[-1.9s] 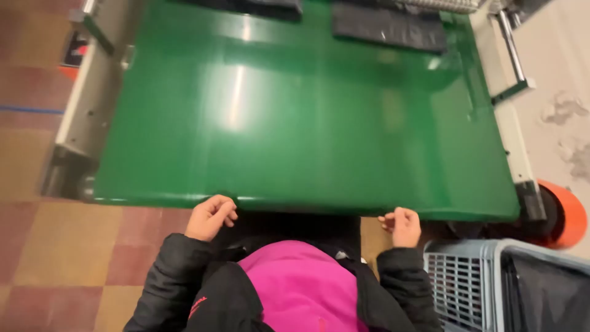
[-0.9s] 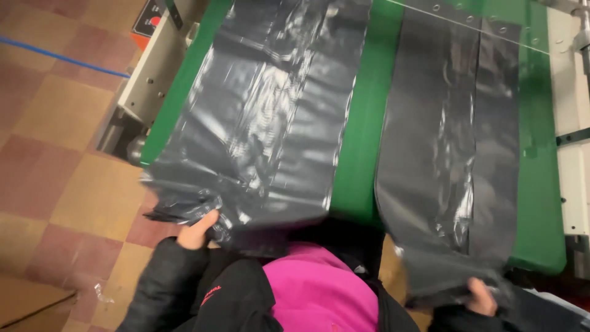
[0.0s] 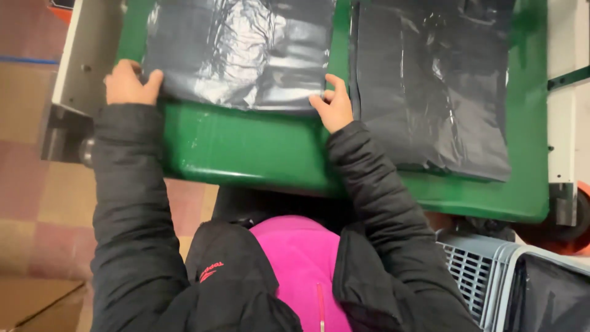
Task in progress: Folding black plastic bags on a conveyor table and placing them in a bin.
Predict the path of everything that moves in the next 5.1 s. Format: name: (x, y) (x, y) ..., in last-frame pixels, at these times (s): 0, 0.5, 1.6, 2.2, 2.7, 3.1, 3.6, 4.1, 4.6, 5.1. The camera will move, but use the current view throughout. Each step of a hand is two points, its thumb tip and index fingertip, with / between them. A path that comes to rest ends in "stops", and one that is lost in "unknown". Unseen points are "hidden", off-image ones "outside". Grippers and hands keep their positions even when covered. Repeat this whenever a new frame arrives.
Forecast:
black plastic bag stack: (240, 51) (249, 78) (269, 88) (237, 122) (242, 145) (233, 123) (246, 135) stops
black plastic bag stack: (431, 83) (431, 83) (431, 83) (431, 83) (431, 83) (431, 83) (395, 118) (413, 112) (424, 89) (427, 97)
left hand: (157, 77)/(133, 70) (158, 77)/(144, 76) (209, 24)/(237, 34) (169, 133)/(159, 103) (187, 159)/(197, 166) (175, 117)/(163, 107) (326, 109)/(309, 92) (332, 109)/(320, 97) (359, 61)/(359, 45) (420, 149)/(432, 112)
right hand: (311, 98)/(327, 75) (335, 50)/(357, 33) unknown

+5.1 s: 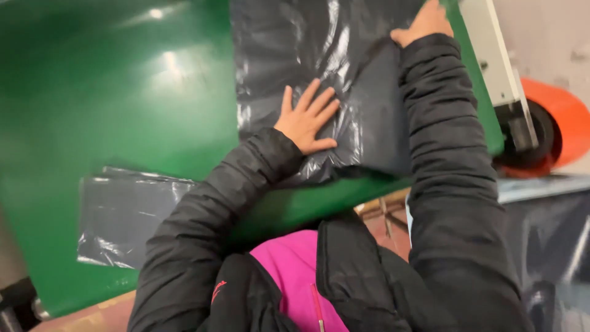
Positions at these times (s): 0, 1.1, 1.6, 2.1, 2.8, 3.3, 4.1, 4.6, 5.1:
black plastic bag stack: (124, 217) (124, 217) (124, 217) (124, 217) (124, 217) (124, 217) (124, 217) (112, 183) (100, 152)
black plastic bag stack: (327, 83) (341, 121) (305, 69) (317, 78) (313, 71) (329, 95) (341, 108) (100, 126) (113, 124)
left hand: (335, 145)/(335, 100) (337, 154)/(337, 100) (327, 168)/(342, 121) (234, 30)/(275, 31) (261, 115)/(253, 86) (310, 113)/(303, 111) (302, 104)/(299, 92) unknown
right hand: (396, 37)/(432, 10) (420, 121)/(441, 109) unknown

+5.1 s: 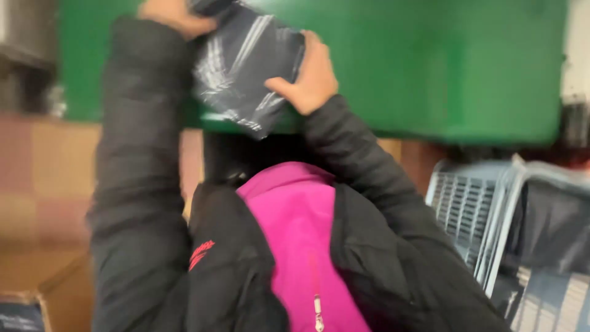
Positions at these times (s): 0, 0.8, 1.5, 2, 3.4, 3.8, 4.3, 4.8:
black plastic bag stack: (242, 97) (536, 265) hidden hidden hidden hidden hidden hidden
black plastic bag stack: (251, 66) (532, 256) outside stops
black plastic bag stack: hidden hidden (257, 81) (254, 122) outside outside outside outside
black plastic bag stack: hidden hidden (473, 124) (483, 128) outside stops
left hand: (214, 24)/(199, 2) (391, 190)/(394, 173) (270, 196)/(278, 192) (210, 226)/(230, 209) (186, 48)/(176, 52) (185, 36)/(174, 39) (189, 31)/(171, 13) outside
right hand: (270, 81)/(310, 31) outside (438, 198)/(417, 189) outside outside outside outside unknown

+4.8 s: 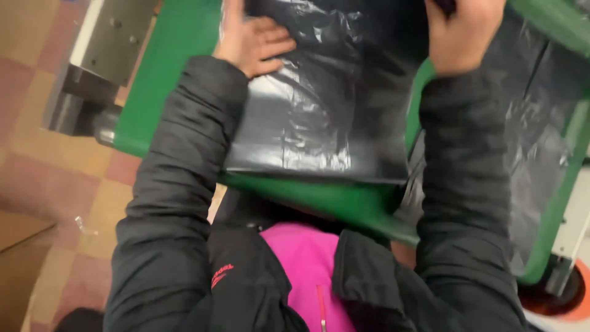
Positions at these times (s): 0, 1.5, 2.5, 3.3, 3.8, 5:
black plastic bag stack: (327, 92) (315, 125) (297, 123) stops
black plastic bag stack: (535, 138) (535, 138) (507, 180) (502, 114) (506, 119) (506, 188)
left hand: outside/(278, 17) (266, 117)/(257, 107) (436, 195)/(430, 176) (482, 89)/(486, 77) (489, 148)/(512, 127) (450, 212)/(472, 197)

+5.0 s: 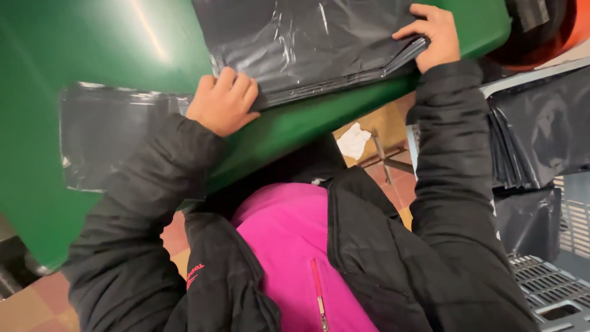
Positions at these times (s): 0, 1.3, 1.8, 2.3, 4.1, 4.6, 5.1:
black plastic bag stack: (115, 134) (115, 134) (115, 134) (155, 120) (492, 214) hidden hidden
black plastic bag stack: (309, 46) (347, 70) (165, 76) (121, 122) (521, 235) stops
black plastic bag stack: hidden hidden hidden hidden hidden (68, 173) (87, 186)
black plastic bag stack: hidden hidden hidden hidden hidden (334, 69) (349, 75)
left hand: (255, 113)/(248, 85) (296, 79)/(284, 68) unknown
right hand: (415, 45)/(400, 34) (372, 104)/(372, 95) (191, 97)/(187, 69) (164, 134)/(160, 89) (576, 276)/(575, 271) (365, 192)/(353, 190) (427, 165)/(421, 150)

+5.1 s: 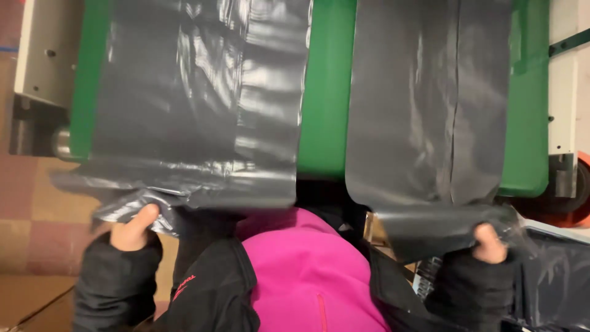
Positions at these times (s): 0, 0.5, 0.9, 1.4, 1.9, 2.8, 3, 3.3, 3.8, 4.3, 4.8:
black plastic bag stack: (198, 111) outside outside outside outside (257, 11) (247, 13) (238, 1) (227, 4) (257, 45) (217, 53)
black plastic bag stack: (429, 120) outside stops
left hand: (152, 205)/(155, 191) outside (134, 15)/(103, 4) outside outside outside outside outside (148, 34)/outside (216, 48)/(221, 51) (173, 23)/(169, 16)
right hand: (475, 221)/(473, 207) (346, 27)/(341, 21) (297, 38)/(309, 23) (307, 38)/(310, 42) outside outside outside outside (296, 49)/(286, 33) (253, 98)/(239, 77) (442, 54)/(450, 35)

